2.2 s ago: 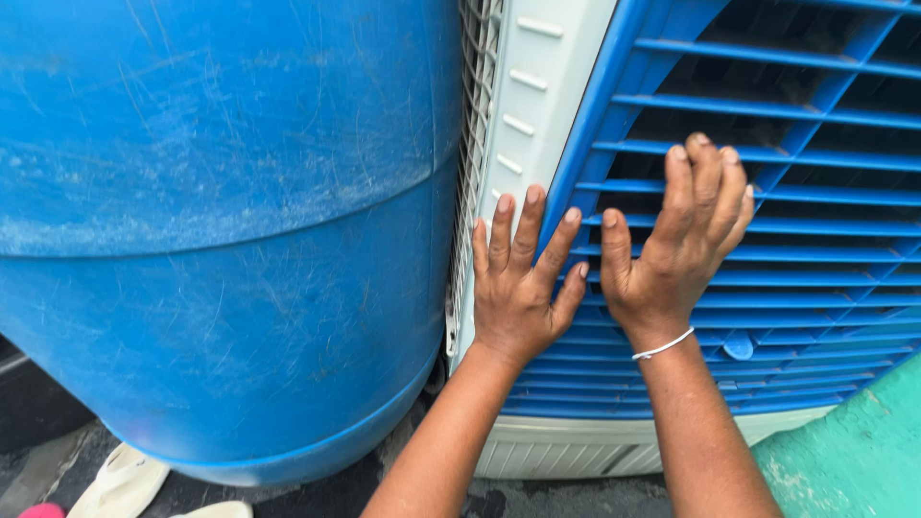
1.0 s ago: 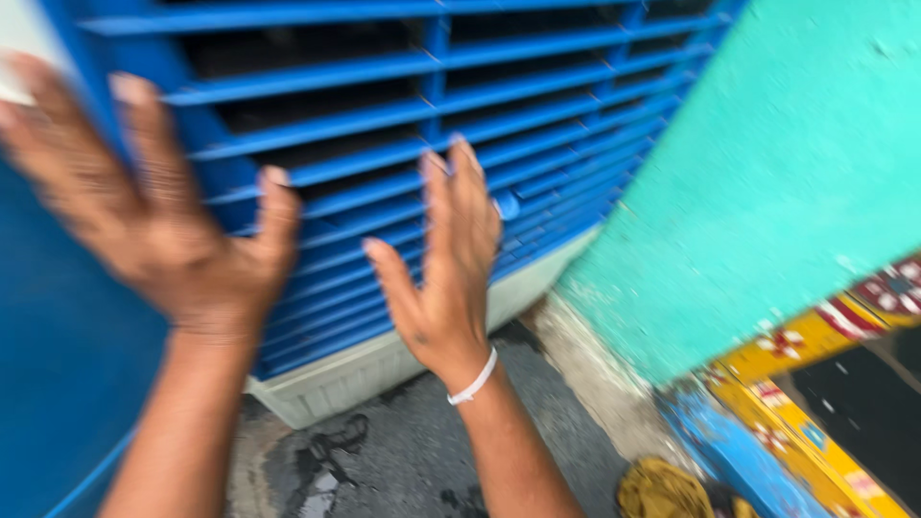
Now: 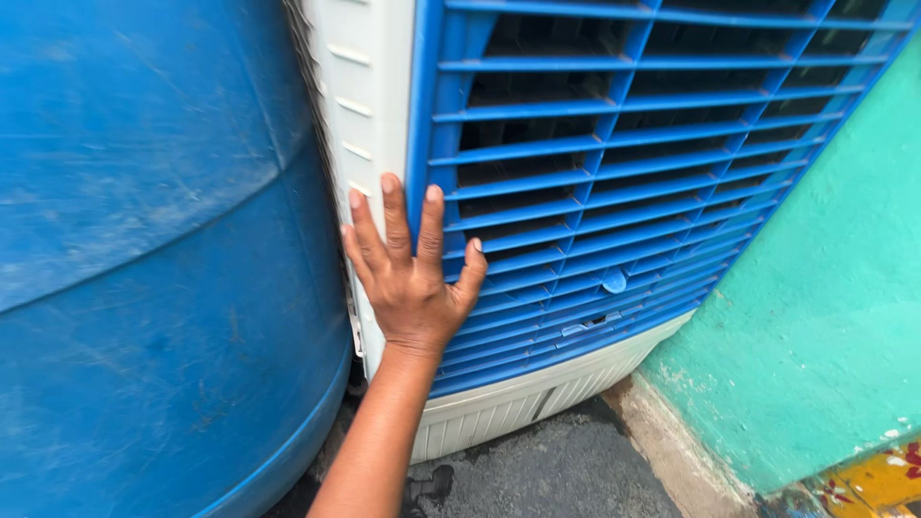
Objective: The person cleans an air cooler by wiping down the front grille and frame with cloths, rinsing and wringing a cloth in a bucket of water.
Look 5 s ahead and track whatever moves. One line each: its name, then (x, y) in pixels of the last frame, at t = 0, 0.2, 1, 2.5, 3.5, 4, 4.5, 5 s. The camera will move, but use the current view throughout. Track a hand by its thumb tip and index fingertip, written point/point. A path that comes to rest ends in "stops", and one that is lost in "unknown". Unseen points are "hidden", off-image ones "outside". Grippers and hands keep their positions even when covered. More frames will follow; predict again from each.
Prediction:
mustard yellow cloth: (888, 452) outside (535, 270) (573, 301) (475, 326) (606, 328) (494, 385) (579, 369)
left hand: (473, 239)/(437, 188) (470, 244)/(434, 194) (385, 231)/(339, 187) (386, 242)/(342, 201) (388, 246)/(341, 204) (390, 243)/(345, 203) stops
right hand: (752, 425)/(795, 410) (843, 429)/(881, 363) (498, 261)/(535, 202) (519, 286)/(558, 241) (424, 297)/(452, 259) (530, 281)/(556, 254) (511, 327)/(537, 293) (548, 322)/(573, 299)

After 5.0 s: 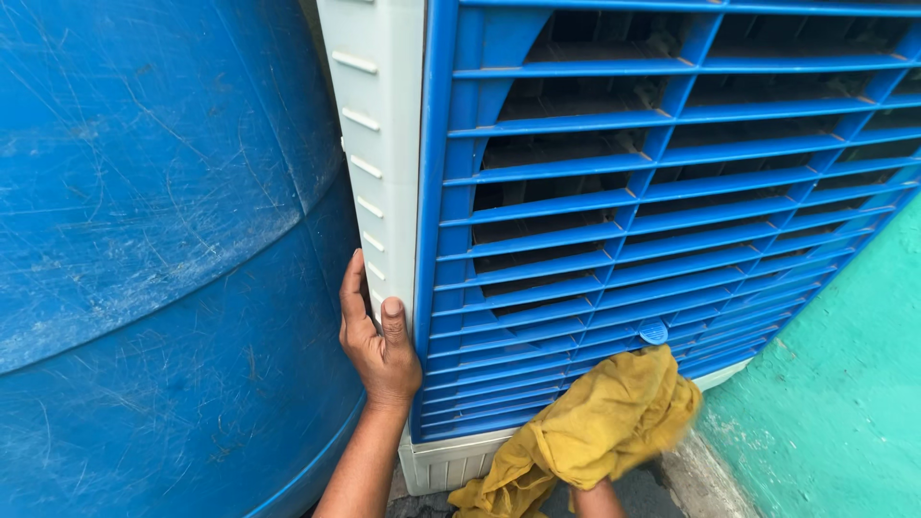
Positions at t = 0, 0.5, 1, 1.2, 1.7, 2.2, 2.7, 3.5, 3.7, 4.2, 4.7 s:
mustard yellow cloth: (593, 429) (606, 462) (652, 429) (636, 442) (623, 441) (650, 410) (587, 444) (621, 458) (560, 516) (536, 499) (658, 427)
left hand: (394, 297)/(358, 252) (400, 301)/(362, 259) (410, 312)/(362, 262) (409, 314)/(360, 271) (401, 342)/(371, 303) (401, 331)/(368, 294) (401, 342)/(365, 302) (401, 337)/(367, 297) (394, 341)/(361, 299) (404, 336)/(371, 301) (393, 335)/(363, 302)
right hand: (562, 374)/(594, 349) (565, 420)/(583, 373) (637, 373)/(658, 338) (597, 411)/(620, 372) (595, 415)/(619, 375) (635, 372)/(660, 344) (582, 428)/(608, 391) (628, 422)/(653, 395) (595, 473)/(617, 444) outside/(543, 491) (719, 412)/(716, 412)

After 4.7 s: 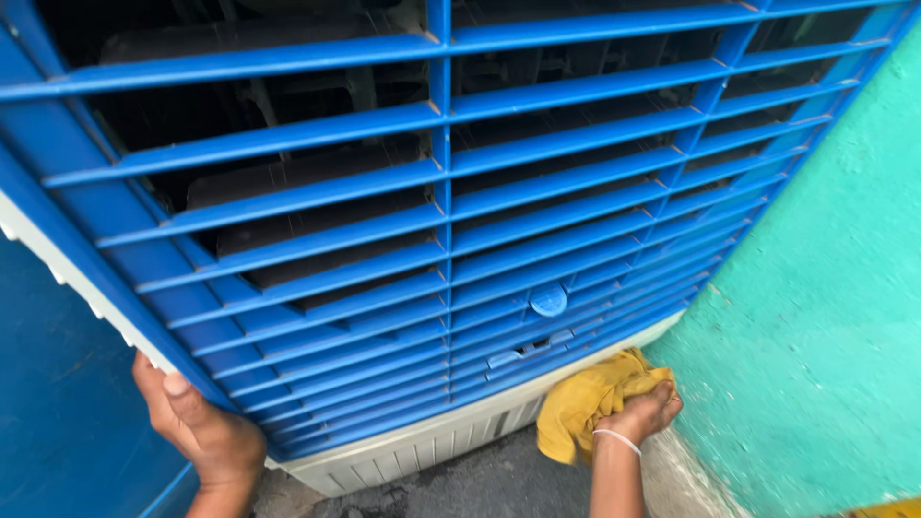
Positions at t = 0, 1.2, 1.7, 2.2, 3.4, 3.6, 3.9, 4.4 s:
mustard yellow cloth: (597, 399) (622, 382) (641, 422) (643, 381) (643, 348) (741, 313) (708, 307) (621, 361)
left hand: (169, 382)/(163, 329) (175, 365)/(178, 318) (188, 364)/(196, 324) (181, 376)/(170, 325) (181, 378)/(166, 325) (187, 376)/(175, 327) (182, 377)/(166, 330) (168, 378)/(152, 320)
right hand: (658, 378)/(657, 376) (680, 355)/(670, 357) (606, 425)/(655, 409) (673, 395)/(677, 389) (617, 312)/(643, 300) (695, 325)/(704, 288) (675, 279)/(714, 268) (582, 335)/(627, 315)

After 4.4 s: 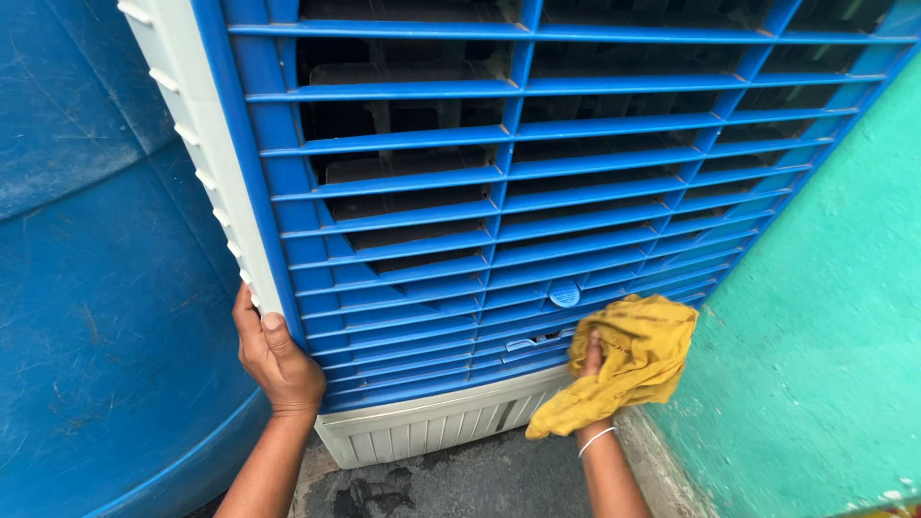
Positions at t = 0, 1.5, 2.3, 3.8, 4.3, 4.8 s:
mustard yellow cloth: (627, 361) (495, 393) (475, 410) (461, 430) (390, 449) (628, 394)
right hand: (593, 336)/(635, 321) (495, 365)/(511, 333) (477, 401)/(477, 387) (491, 422)/(488, 378) (446, 436)/(436, 393) (639, 376)/(636, 359)

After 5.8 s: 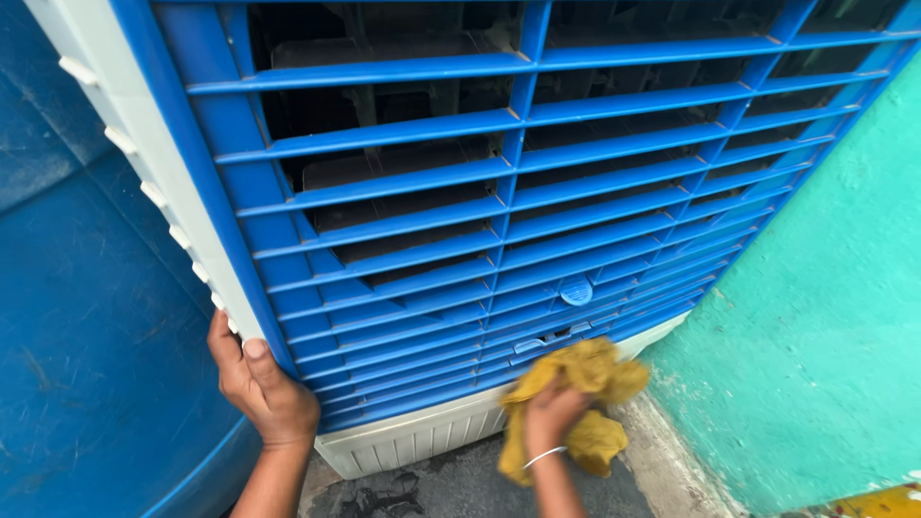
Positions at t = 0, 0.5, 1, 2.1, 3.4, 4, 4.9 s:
mustard yellow cloth: (576, 396) (449, 443) (330, 417) (401, 412) (316, 423) (132, 409) (219, 359)
left hand: (251, 341)/(226, 298) (250, 345)/(224, 301) (248, 347)/(227, 306) (252, 348)/(221, 297) (164, 342)/(219, 304) (116, 446)/(54, 370) (216, 307)/(187, 256)
right hand: (556, 375)/(572, 356) (447, 462)/(497, 376) (294, 417)/(313, 370) (395, 398)/(380, 371) (253, 410)/(236, 382) (219, 386)/(239, 331) (442, 322)/(470, 269)

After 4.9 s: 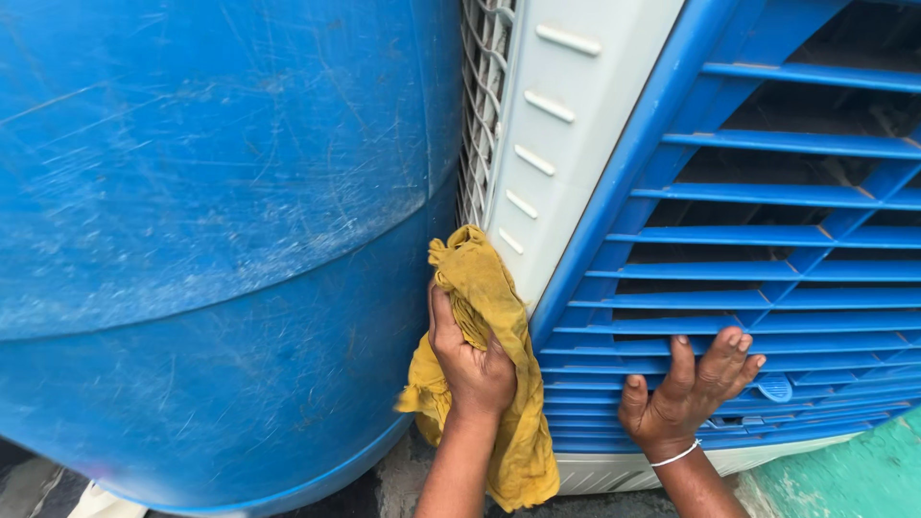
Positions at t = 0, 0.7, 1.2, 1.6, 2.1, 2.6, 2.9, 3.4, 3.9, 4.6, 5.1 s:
mustard yellow cloth: (482, 360) (475, 438) (484, 384) (463, 454) (478, 374) (467, 460) (488, 412) (466, 459) (468, 383) (453, 463) outside
left hand: (506, 319)/(458, 262) (472, 357)/(455, 341) (575, 339)/(529, 299) (522, 423)/(487, 394) (598, 311)/(540, 272) (514, 435)/(468, 397) (566, 351)/(511, 309) (523, 426)/(471, 385) (569, 319)/(511, 272) (508, 436)/(473, 398) outside/(509, 485)
right hand: (637, 373)/(681, 332) (638, 367)/(678, 327) (635, 364)/(676, 324) (634, 363)/(673, 322) (636, 366)/(677, 326) (634, 361)/(673, 322) (634, 361)/(673, 322) (629, 359)/(669, 319) (632, 361)/(673, 321) (632, 358)/(671, 320) (562, 479)/(577, 438)

